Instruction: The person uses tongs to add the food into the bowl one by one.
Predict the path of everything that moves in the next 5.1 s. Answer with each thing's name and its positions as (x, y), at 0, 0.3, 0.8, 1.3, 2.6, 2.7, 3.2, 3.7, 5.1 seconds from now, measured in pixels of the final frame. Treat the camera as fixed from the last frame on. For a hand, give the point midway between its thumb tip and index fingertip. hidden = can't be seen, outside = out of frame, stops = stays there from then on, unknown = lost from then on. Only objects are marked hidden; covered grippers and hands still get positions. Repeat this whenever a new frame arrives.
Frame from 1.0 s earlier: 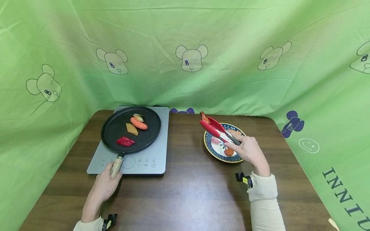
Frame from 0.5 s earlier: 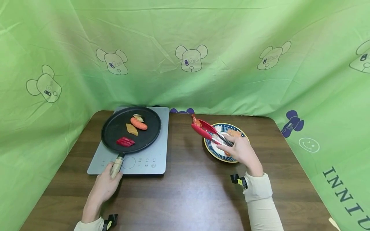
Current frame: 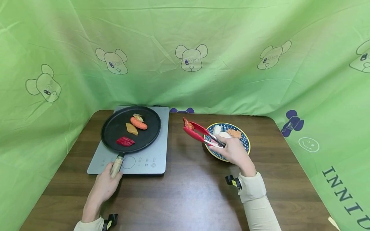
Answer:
red and steel tongs: (204, 135) (198, 137) (192, 139) (185, 139) (160, 138) (159, 138) (152, 134) (147, 132) (136, 129)
reddish-brown chicken drumstick: (188, 124) (182, 127) (176, 129) (170, 128) (144, 130) (143, 129) (137, 127) (132, 126) (123, 124)
right hand: (216, 143) (210, 145) (204, 148) (198, 150) (175, 150) (174, 149) (165, 143) (162, 142) (149, 136)

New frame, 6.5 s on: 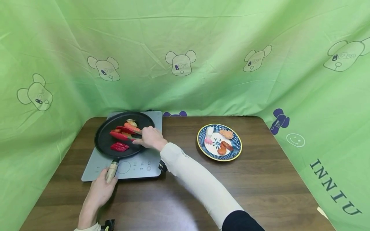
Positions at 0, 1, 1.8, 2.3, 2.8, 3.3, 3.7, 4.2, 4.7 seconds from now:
red and steel tongs: (128, 133) (126, 132) (144, 129) (158, 128) (180, 134) (197, 137) (210, 136) (221, 135) (234, 137)
right hand: (140, 143) (138, 140) (156, 135) (172, 139) (193, 144) (209, 149) (221, 144) (234, 141) (247, 147)

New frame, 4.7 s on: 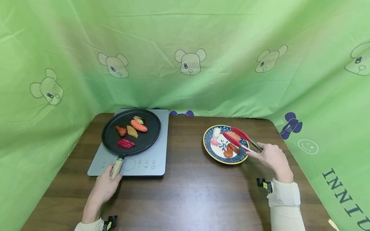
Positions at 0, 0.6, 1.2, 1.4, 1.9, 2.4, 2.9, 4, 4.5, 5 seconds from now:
red and steel tongs: (242, 141) (246, 141) (242, 143) (242, 144) (242, 144) (242, 142) (242, 139) (237, 135) (233, 135) (229, 134)
pale breaded fried chicken piece: (233, 135) (233, 135) (233, 135) (233, 137) (233, 137) (232, 134) (231, 129) (224, 125) (220, 125) (215, 124)
right hand: (255, 151) (259, 152) (254, 153) (254, 153) (254, 153) (254, 149) (255, 147) (251, 144) (248, 144) (243, 144)

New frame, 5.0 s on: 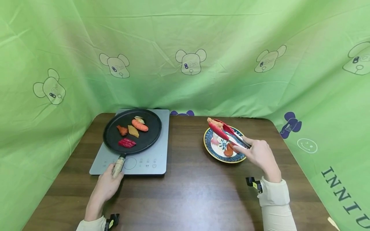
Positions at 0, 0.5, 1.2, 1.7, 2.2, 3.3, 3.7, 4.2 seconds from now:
red and steel tongs: (229, 133) (222, 132) (211, 132) (199, 132) (189, 132) (170, 134) (165, 130) (162, 126)
pale breaded fried chicken piece: (216, 123) (209, 121) (197, 122) (186, 123) (176, 124) (157, 127) (155, 124) (153, 121)
right hand: (243, 143) (236, 142) (223, 141) (212, 143) (201, 140) (180, 141) (176, 139) (173, 136)

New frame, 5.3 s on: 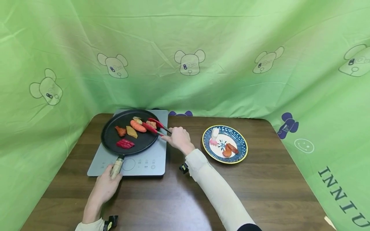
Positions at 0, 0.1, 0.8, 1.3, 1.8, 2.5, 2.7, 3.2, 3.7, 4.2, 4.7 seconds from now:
red and steel tongs: (158, 128) (158, 128) (158, 127) (170, 130) (191, 131) (209, 133) (214, 135) (223, 137) (223, 138) stops
right hand: (168, 137) (169, 137) (169, 135) (180, 139) (201, 144) (220, 147) (224, 147) (234, 146) (235, 152) stops

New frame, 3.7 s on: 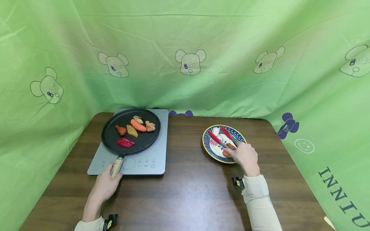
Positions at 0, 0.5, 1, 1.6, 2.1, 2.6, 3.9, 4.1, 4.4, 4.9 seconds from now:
red and steel tongs: (223, 138) (222, 139) (222, 140) (223, 139) (224, 138) (226, 135) (228, 130) (224, 130) (220, 130) (206, 131)
white and pink toy squid: (215, 134) (215, 134) (215, 135) (215, 136) (215, 133) (217, 129) (217, 124) (214, 124) (209, 124) (194, 125)
right hand: (235, 151) (233, 151) (233, 152) (234, 152) (235, 151) (238, 143) (239, 139) (236, 139) (230, 139) (215, 142)

